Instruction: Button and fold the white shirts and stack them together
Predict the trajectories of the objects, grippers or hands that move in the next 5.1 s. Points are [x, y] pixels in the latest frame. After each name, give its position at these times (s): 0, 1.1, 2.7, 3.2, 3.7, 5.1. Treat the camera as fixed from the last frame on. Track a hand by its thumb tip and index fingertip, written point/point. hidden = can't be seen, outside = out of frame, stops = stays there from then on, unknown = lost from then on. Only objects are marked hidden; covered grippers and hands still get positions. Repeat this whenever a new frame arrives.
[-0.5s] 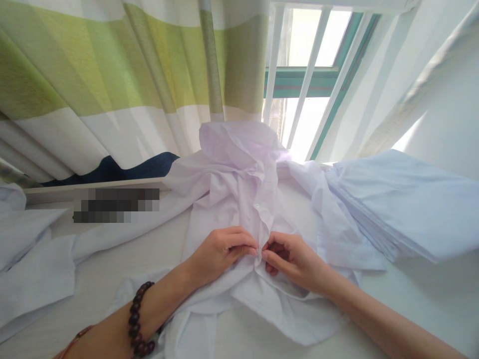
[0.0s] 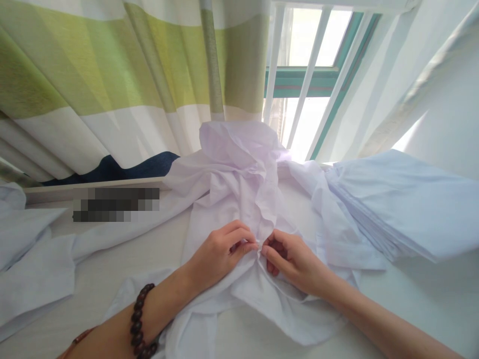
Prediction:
white button-up shirt: [251, 229] [250, 229] [250, 238] [256, 240] [256, 216] [254, 241]
left hand: [254, 244]/[254, 248] [251, 248]/[253, 254] [192, 234]/[174, 239] [245, 303]/[235, 308] [216, 274]/[213, 267] [259, 280]/[243, 275]
right hand: [263, 249]/[266, 257] [259, 252]/[264, 263] [310, 234]/[321, 244] [281, 275]/[300, 298] [314, 268]/[316, 256] [273, 271]/[276, 273]

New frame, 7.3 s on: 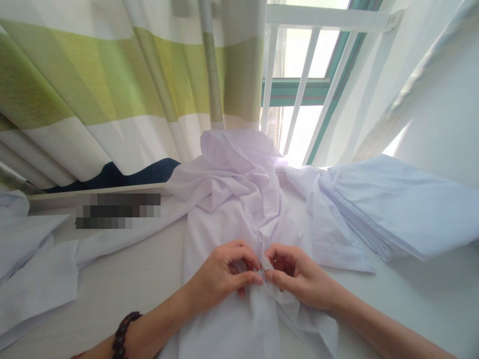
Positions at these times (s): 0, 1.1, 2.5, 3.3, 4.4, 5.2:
left hand: [265, 281]/[257, 276] [263, 278]/[257, 278] [260, 274]/[261, 274] [261, 279]/[262, 280] [255, 273]/[261, 276] [255, 275]/[259, 281]
right hand: [263, 276]/[270, 272] [266, 272]/[266, 271] [263, 272]/[264, 280] [264, 282]/[269, 287] [264, 272]/[274, 286] [264, 275]/[271, 293]

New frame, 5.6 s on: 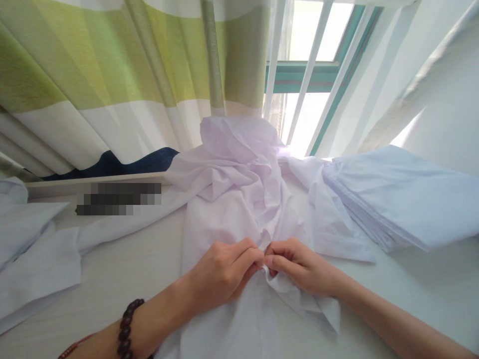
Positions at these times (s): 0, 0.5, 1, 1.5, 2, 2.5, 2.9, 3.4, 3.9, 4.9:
right hand: [266, 261]/[273, 276] [264, 260]/[269, 275] [265, 261]/[270, 275] [267, 264]/[277, 283] [266, 264]/[274, 281] [266, 258]/[270, 272] [268, 260]/[270, 271] [268, 260]/[270, 271] [270, 266]/[269, 258] [264, 264]/[263, 265]

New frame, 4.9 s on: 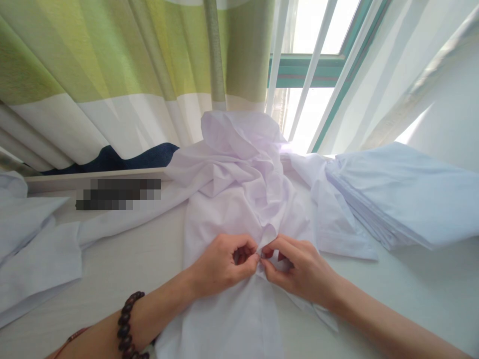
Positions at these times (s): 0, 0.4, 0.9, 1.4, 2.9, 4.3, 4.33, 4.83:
white button-up shirt: [249, 225] [249, 225] [249, 226] [248, 229] [259, 242] [253, 258] [253, 256] [255, 231]
left hand: [255, 259]/[256, 265] [256, 260]/[253, 265] [252, 253]/[261, 245] [268, 282]/[267, 239] [246, 242]/[250, 221] [214, 205]/[214, 197] [215, 204]/[215, 197] [228, 151]/[226, 158]
right hand: [266, 261]/[265, 261] [268, 261]/[266, 262] [269, 257]/[265, 255] [276, 255]/[275, 253] [285, 220]/[274, 202] [269, 209]/[253, 200] [266, 206]/[252, 196] [250, 163]/[251, 183]

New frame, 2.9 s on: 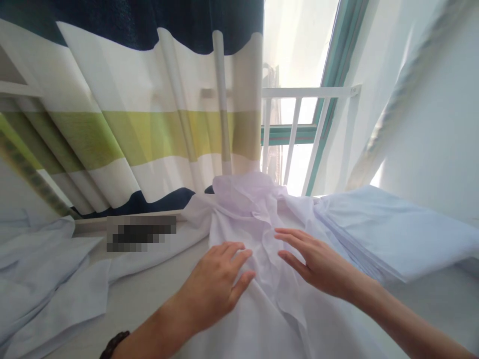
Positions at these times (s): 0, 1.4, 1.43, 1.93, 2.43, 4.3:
white button-up shirt: [260, 274] [257, 294] [257, 292] [257, 264] [250, 269] [256, 267]
left hand: [250, 273]/[253, 256] [225, 242]/[224, 235] [225, 241]/[225, 235] [236, 199]/[235, 204] [239, 232]/[234, 222] [216, 204]/[219, 191]
right hand: [279, 254]/[271, 239] [268, 244]/[255, 237] [265, 243]/[254, 234] [251, 209]/[253, 224] [255, 219]/[261, 215] [275, 197]/[274, 199]

